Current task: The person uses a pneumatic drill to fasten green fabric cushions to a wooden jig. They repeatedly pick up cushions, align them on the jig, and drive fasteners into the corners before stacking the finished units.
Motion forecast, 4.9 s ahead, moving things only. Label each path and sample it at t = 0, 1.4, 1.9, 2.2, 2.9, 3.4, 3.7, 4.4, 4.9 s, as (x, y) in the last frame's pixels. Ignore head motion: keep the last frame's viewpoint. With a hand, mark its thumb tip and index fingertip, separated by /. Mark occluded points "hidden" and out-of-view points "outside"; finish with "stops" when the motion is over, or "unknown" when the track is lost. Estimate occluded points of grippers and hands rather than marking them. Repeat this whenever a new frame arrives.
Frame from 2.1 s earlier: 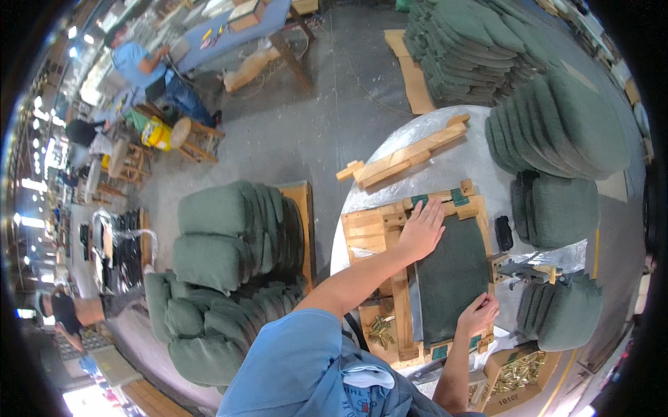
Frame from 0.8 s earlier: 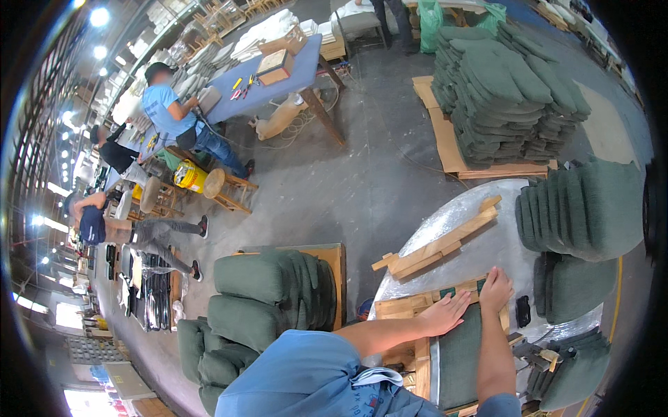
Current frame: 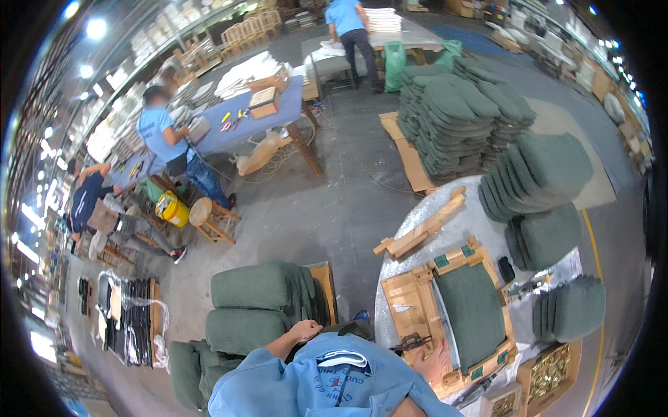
left hand: (323, 327)/(319, 329) (336, 313)/(334, 316) (415, 318)/(422, 307) (429, 332)/(468, 319) (432, 332)/(470, 321) (428, 336)/(467, 323) (425, 339)/(464, 326) (429, 336)/(468, 322) (448, 335)/(469, 324)
right hand: (424, 350)/(441, 339) (430, 346)/(446, 339) (436, 338)/(442, 339) (437, 341)/(443, 344) (449, 361)/(443, 366) (450, 371)/(436, 375) (444, 375)/(431, 378) (375, 353)/(370, 356) (423, 348)/(428, 353)

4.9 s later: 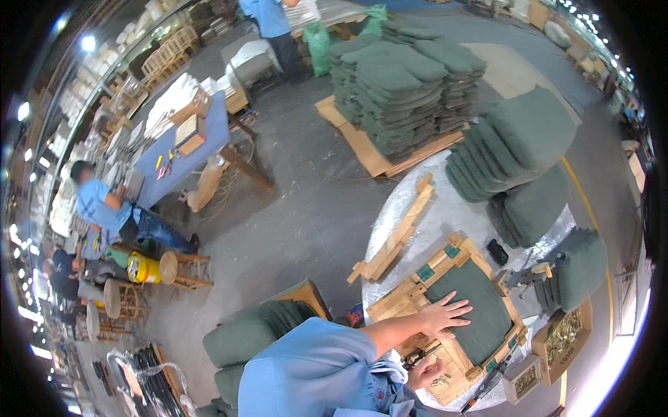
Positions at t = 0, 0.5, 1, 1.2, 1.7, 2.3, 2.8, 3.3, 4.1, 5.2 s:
green fabric cushion: (474, 311) (471, 312) (469, 312) (471, 311) (473, 305) (469, 307) (463, 313) (457, 319) (459, 315) (455, 314)
left hand: (451, 338)/(471, 322) (451, 334)/(467, 325) (450, 335)/(465, 325) (452, 333)/(466, 324) (454, 326)/(467, 321) (452, 328)/(466, 322) (470, 277)/(476, 259) (467, 275)/(474, 260) (478, 267)/(474, 257) (477, 261)/(473, 256)
right hand: (429, 358)/(435, 359) (437, 340)/(437, 345) (442, 337)/(452, 333) (442, 335)/(454, 331) (511, 325)/(515, 322) (509, 305)/(512, 304) (507, 310)/(512, 309) (504, 313)/(511, 313) (510, 312)/(511, 311) (498, 329)/(510, 322)

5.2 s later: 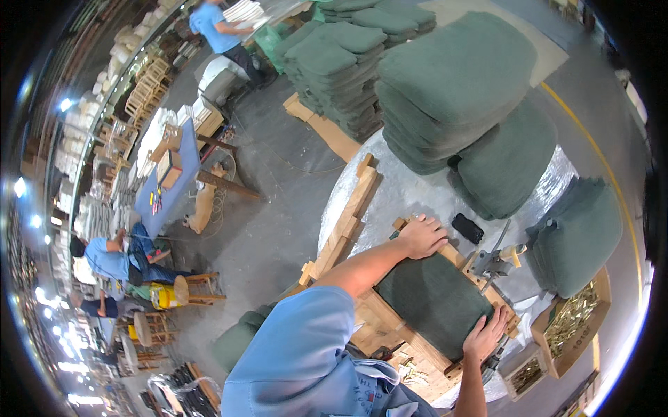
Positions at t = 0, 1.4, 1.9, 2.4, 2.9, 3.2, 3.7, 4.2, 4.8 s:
left hand: (444, 241)/(440, 235) (440, 250)/(438, 243) (441, 238)/(439, 233) (434, 241)/(430, 238) (425, 269)/(428, 242) (422, 271)/(426, 245) (425, 261)/(428, 235) (405, 256)/(408, 235) (350, 249)/(334, 226)
right hand: (485, 317)/(501, 307) (495, 306)/(503, 303) (503, 291)/(506, 294) (497, 296)/(500, 298) (502, 285)/(504, 288) (498, 294)/(500, 297) (467, 332)/(472, 327) (370, 386)/(371, 383) (393, 361)/(394, 361)

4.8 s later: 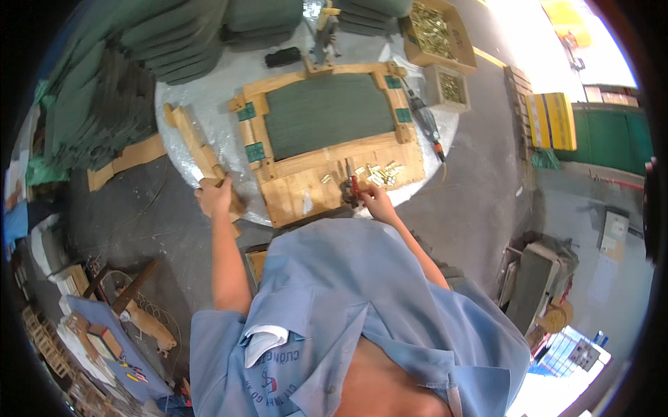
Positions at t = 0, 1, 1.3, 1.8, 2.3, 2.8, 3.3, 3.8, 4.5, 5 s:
small brass bracket: hidden hidden hidden hidden (369, 188) (331, 195) (317, 180) (270, 128) (256, 124) (259, 123)
small brass bracket: hidden hidden hidden hidden hidden hidden hidden (398, 174) (398, 177) (403, 145)
left hand: (231, 174)/(203, 181) (291, 231)/(272, 224) (290, 236)/(277, 231) (330, 212)/(324, 208) (365, 185)/(363, 183) (327, 190)/(326, 185) (312, 175)/(305, 169) (264, 133)/(264, 134) (249, 124)/(231, 132) (254, 146)/(235, 140)
right hand: (362, 192)/(362, 191) (393, 168)/(393, 163) (394, 163)/(395, 162) (395, 181)/(393, 175) (369, 187)/(368, 182) (401, 165)/(405, 154) (398, 169)/(402, 168) (397, 174)/(403, 173) (398, 176)/(404, 175) (392, 167)/(392, 163)

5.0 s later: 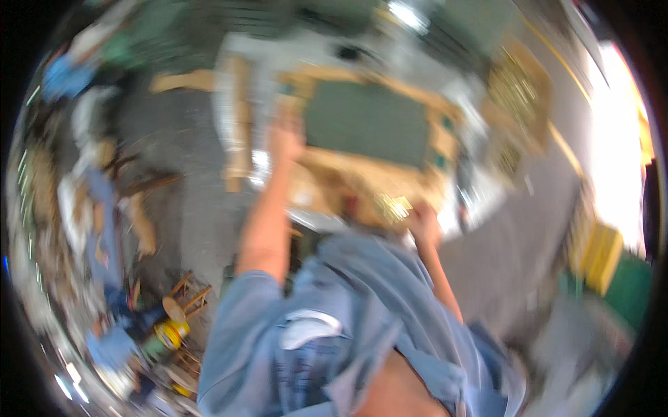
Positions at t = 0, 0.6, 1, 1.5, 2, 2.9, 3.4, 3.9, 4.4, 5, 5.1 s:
grey pneumatic drill: (463, 188) (466, 152) hidden hidden hidden (467, 185) (467, 185) (470, 180) (468, 204) (366, 208) (363, 208)
small brass bracket: (433, 201) (458, 166) (456, 129) (458, 124) (453, 118) (440, 142) stops
left hand: (300, 121)/(288, 107) (316, 118)/(302, 105) (318, 116)/(304, 104) (318, 115)/(304, 102) (319, 115)/(305, 104) (311, 121)/(296, 108) (313, 118)/(300, 105) (313, 120)/(304, 102) (350, 136)/(343, 116) (352, 185)/(366, 190) (347, 187)/(361, 190)
right hand: (411, 214)/(414, 211) (451, 163)/(455, 167) (456, 130)/(459, 134) (458, 122)/(463, 125) (450, 120)/(458, 124) (483, 159)/(491, 159) (497, 170)/(508, 167) (463, 183)/(481, 175) (461, 201)/(480, 194) (428, 126)/(441, 117) (424, 126)/(439, 116)

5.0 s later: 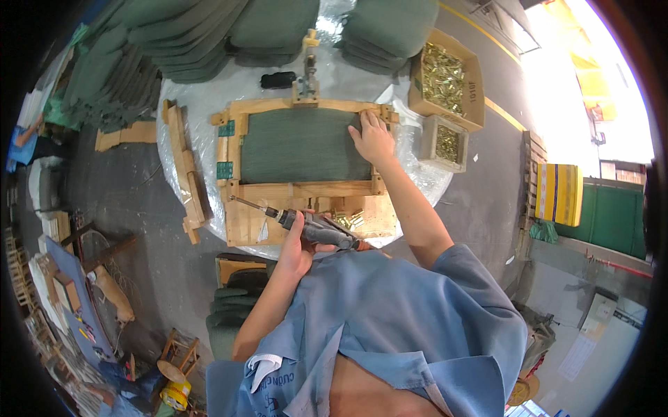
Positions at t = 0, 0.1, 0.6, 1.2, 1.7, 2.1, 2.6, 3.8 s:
grey pneumatic drill: (318, 229) (316, 230) (317, 238) (319, 237) (315, 233) (309, 233) (428, 224) (487, 172)
left hand: (297, 212)/(313, 211) (294, 214)/(309, 212) (301, 220)/(313, 221) (300, 221)/(315, 220) (291, 215)/(308, 216) (279, 216)/(302, 216) (391, 188)/(422, 203) (415, 176)/(412, 184)
right hand: (353, 128)/(363, 114) (349, 129)/(361, 114) (358, 132)/(366, 121) (350, 108)/(352, 104) (359, 133)/(368, 141) (366, 165)/(368, 180) (411, 236)/(427, 202) (465, 165)/(471, 156)

